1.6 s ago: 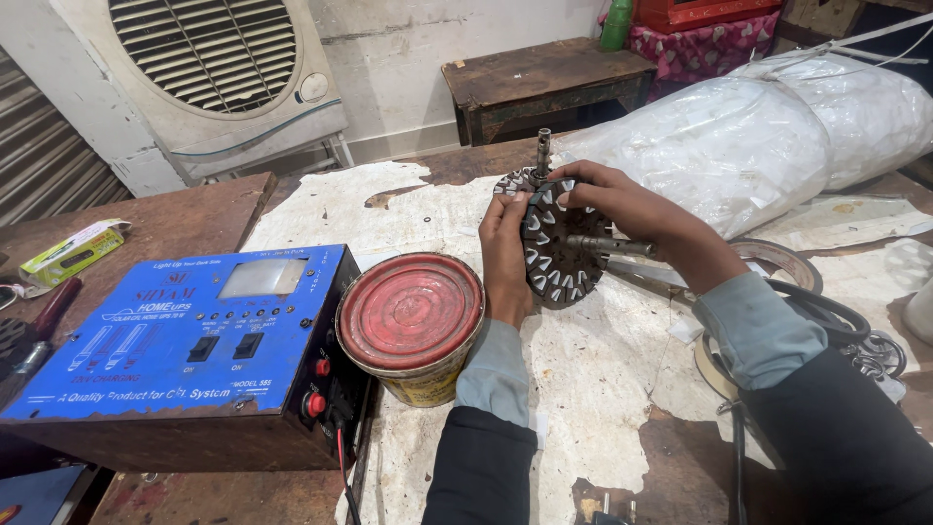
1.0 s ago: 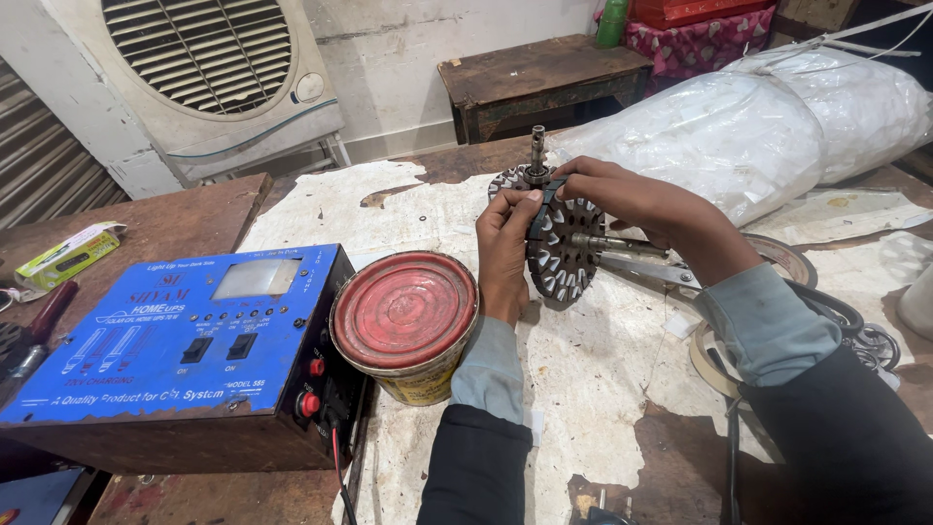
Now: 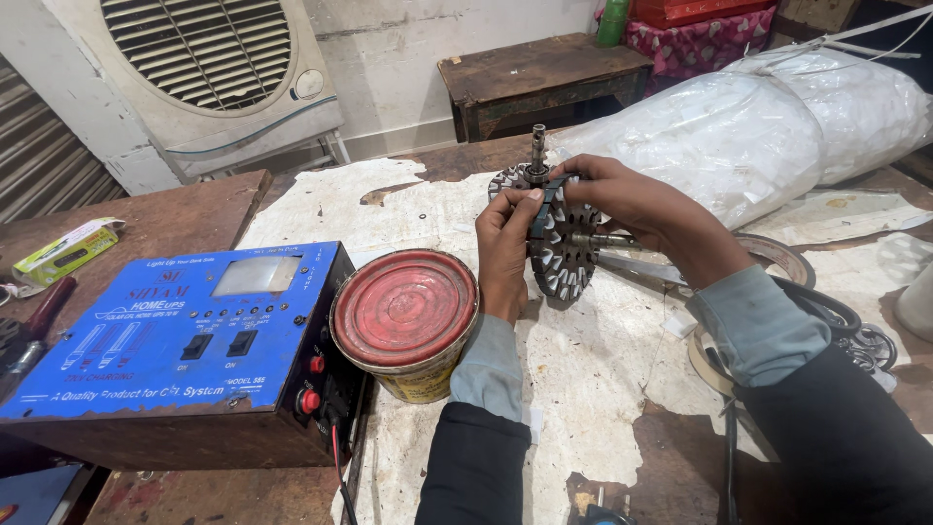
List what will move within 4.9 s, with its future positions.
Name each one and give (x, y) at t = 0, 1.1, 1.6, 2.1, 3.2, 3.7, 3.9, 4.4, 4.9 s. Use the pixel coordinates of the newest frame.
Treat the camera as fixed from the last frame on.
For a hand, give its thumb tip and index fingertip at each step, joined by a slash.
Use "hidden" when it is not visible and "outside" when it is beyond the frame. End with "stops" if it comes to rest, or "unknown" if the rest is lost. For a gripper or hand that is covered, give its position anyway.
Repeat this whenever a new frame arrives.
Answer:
round fan motor stator with shaft and white slot inserts: (563, 239) (584, 237) (573, 228) (560, 225) (569, 245) stops
left hand: (536, 193)/(542, 200) (565, 203)/(559, 208) (563, 204)/(545, 197) (539, 190)/(533, 192) (522, 189)/(544, 191) (540, 197)/(534, 194) (541, 195)/(533, 194) (541, 195)/(531, 197) (507, 191)/(535, 194)
right hand: (564, 195)/(554, 185) (573, 199)/(552, 187) (566, 166)/(565, 178) (554, 195)/(541, 179) (550, 193)/(550, 190) stops

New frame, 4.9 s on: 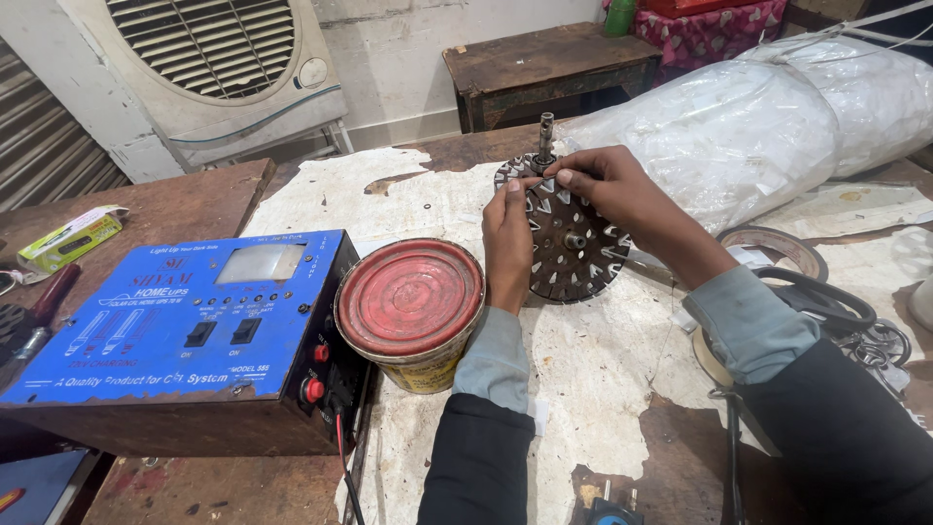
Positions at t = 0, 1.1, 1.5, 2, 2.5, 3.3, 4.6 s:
round fan motor stator with shaft and white slot inserts: (570, 239) (572, 238) (572, 240) (599, 246) (602, 248) (597, 249) (568, 243)
left hand: (513, 181)/(541, 185) (544, 183)/(536, 182) (508, 174)/(528, 187) (593, 194)/(610, 180) (605, 204)/(611, 183) (595, 201)/(596, 203) (522, 185)/(541, 188)
right hand: (557, 176)/(547, 177) (560, 182)/(550, 179) (564, 181)/(553, 177) (604, 127)/(591, 159) (610, 123)/(595, 159) (598, 130)/(586, 163) (552, 184)/(543, 183)

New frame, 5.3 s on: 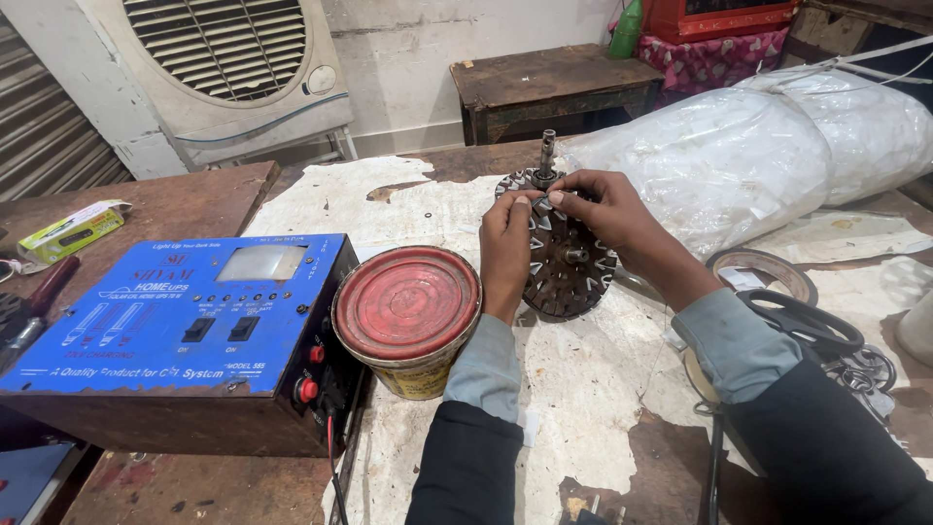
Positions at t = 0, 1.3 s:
left hand: (521, 197)/(544, 200) (543, 205)/(531, 209)

